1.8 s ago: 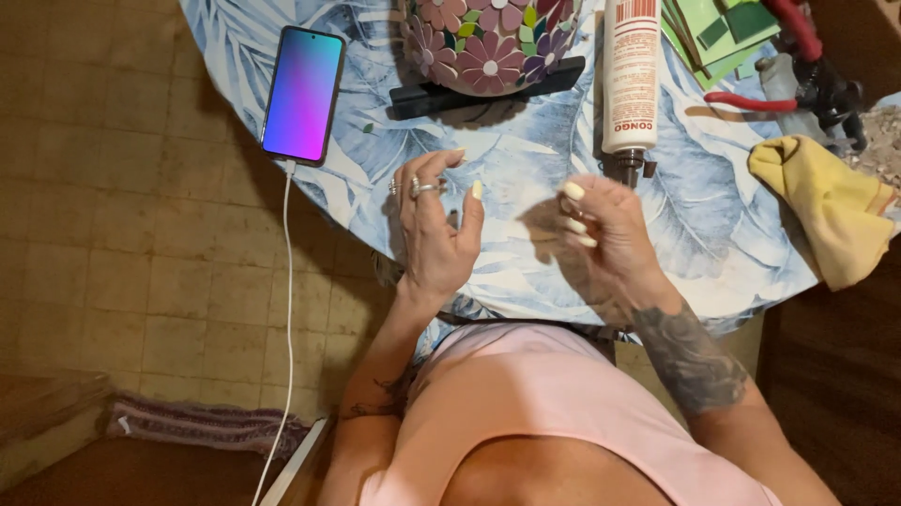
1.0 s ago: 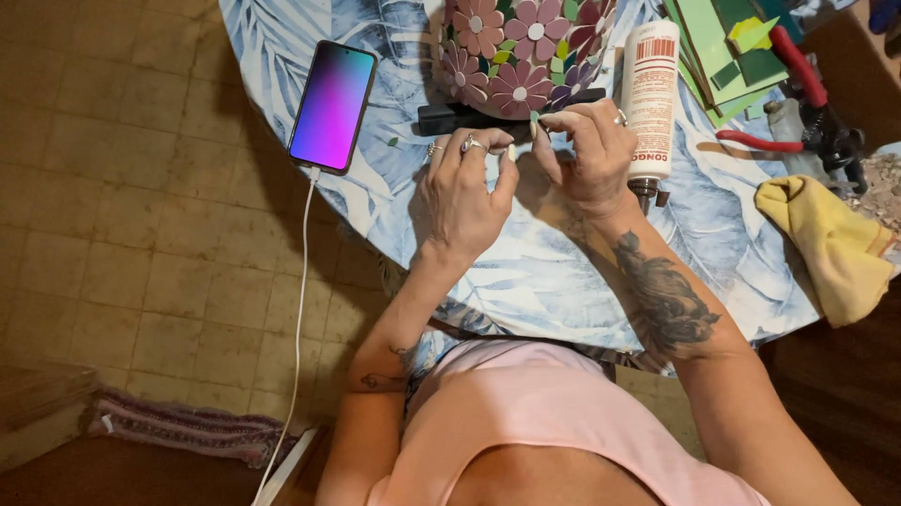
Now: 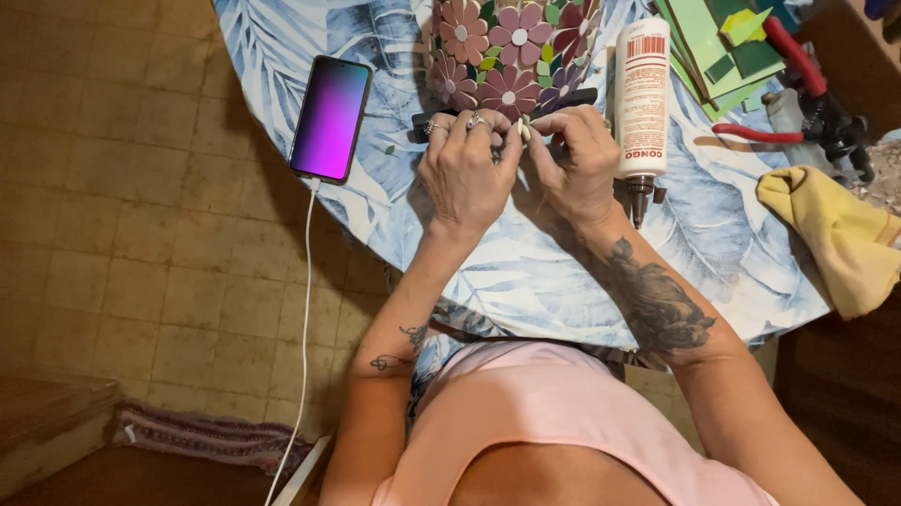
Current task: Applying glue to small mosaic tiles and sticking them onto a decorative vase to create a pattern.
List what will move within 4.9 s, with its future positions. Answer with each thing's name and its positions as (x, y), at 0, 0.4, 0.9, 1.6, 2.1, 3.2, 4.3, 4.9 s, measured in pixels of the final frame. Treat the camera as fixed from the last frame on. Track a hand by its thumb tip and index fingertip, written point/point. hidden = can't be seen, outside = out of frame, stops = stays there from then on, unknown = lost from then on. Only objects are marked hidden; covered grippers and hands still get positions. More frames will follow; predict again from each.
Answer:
left hand: (513, 125)/(495, 147) (514, 125)/(499, 144) (517, 122)/(502, 143) (513, 125)/(498, 141) (489, 132)/(485, 151) (480, 163)/(480, 158) (469, 163)/(469, 162) (472, 164)/(472, 164)
right hand: (530, 121)/(536, 126) (534, 116)/(538, 120) (535, 113)/(541, 118) (534, 120)/(550, 124) (533, 110)/(563, 122) (534, 173)/(553, 129) (518, 168)/(530, 112) (508, 182)/(515, 130)

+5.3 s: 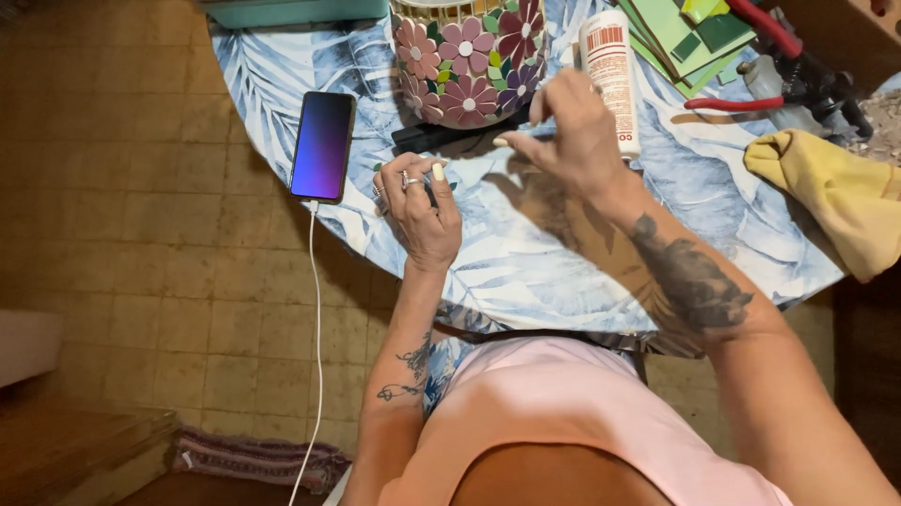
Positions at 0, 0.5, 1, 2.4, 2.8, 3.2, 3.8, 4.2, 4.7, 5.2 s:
left hand: (434, 172)/(434, 164) (429, 171)/(432, 164) (429, 171)/(432, 164) (429, 172)/(432, 166) (414, 181)/(407, 161) (474, 197)/(469, 179) (405, 223)/(380, 200) (371, 235)/(340, 218) (397, 211)/(376, 190) (492, 163)/(485, 134)
right hand: (501, 135)/(541, 124) (485, 119)/(546, 75) (486, 115)/(543, 70) (489, 115)/(544, 62) (520, 172)/(536, 141) (770, 180)/(802, 140) (538, 306)/(533, 244) (574, 283)/(610, 287) (515, 276)/(548, 269) (487, 28)/(490, 16)

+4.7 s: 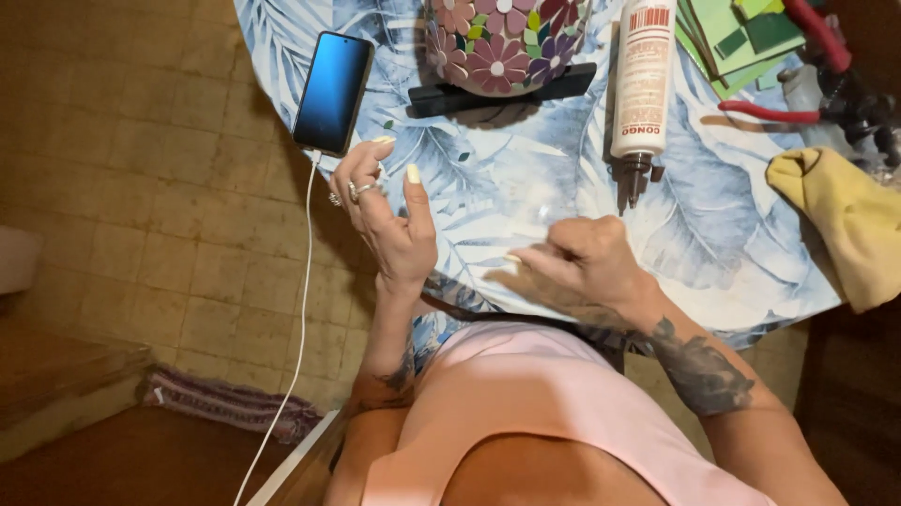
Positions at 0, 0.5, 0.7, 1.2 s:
flower mosaic vase: (504, 39) (504, 39) outside outside
left hand: (409, 171)/(390, 145) (513, 136)/(509, 105) (513, 127)/(516, 102) (442, 116)/(413, 83)
right hand: (519, 258)/(554, 256) outside (538, 32)/outside (567, 43)/(545, 5)

